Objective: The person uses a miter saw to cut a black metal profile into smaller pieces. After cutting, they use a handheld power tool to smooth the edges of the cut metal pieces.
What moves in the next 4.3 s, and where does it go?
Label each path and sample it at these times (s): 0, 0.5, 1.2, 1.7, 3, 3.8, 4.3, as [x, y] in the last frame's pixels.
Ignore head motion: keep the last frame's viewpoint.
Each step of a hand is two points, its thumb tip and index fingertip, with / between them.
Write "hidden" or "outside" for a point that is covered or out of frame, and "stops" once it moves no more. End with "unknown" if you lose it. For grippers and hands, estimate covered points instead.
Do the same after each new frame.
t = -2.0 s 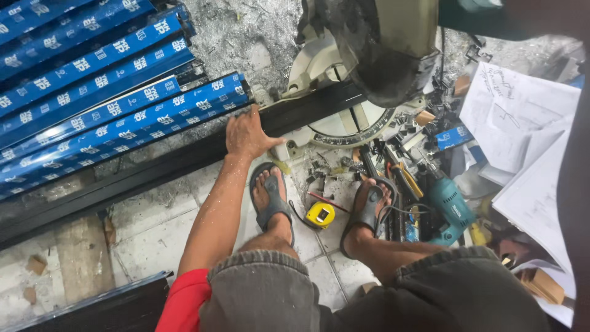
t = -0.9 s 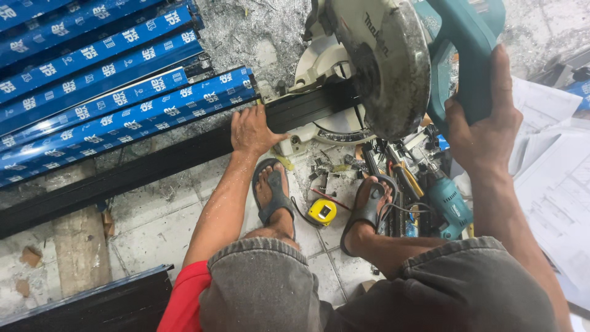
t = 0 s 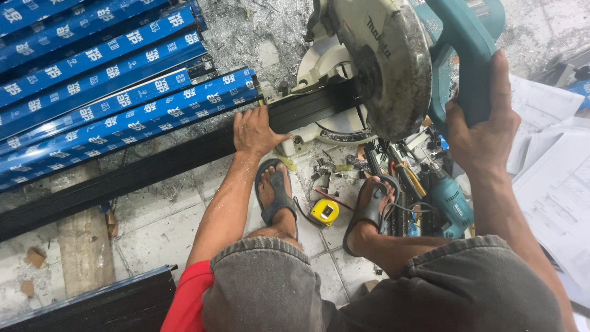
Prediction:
long black metal profile: [191, 155] [191, 155] [191, 155] [189, 155] [178, 159] stops
left hand: [293, 136]/[264, 107] [294, 137]/[264, 107] [294, 137]/[263, 106] [292, 137]/[261, 107] [277, 142]/[251, 115] [285, 141]/[256, 112] [282, 141]/[254, 112]

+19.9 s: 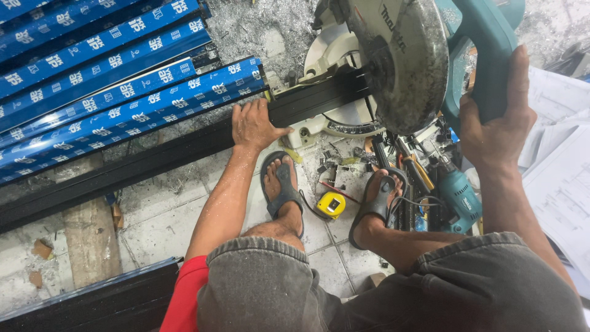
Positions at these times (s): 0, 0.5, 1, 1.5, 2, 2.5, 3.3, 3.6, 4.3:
left hand: [293, 131]/[263, 103] [294, 130]/[265, 101] [296, 130]/[266, 99] [297, 130]/[266, 94] [298, 130]/[267, 93] [298, 129]/[268, 95] [301, 129]/[268, 93] [301, 128]/[268, 92] [295, 130]/[266, 96]

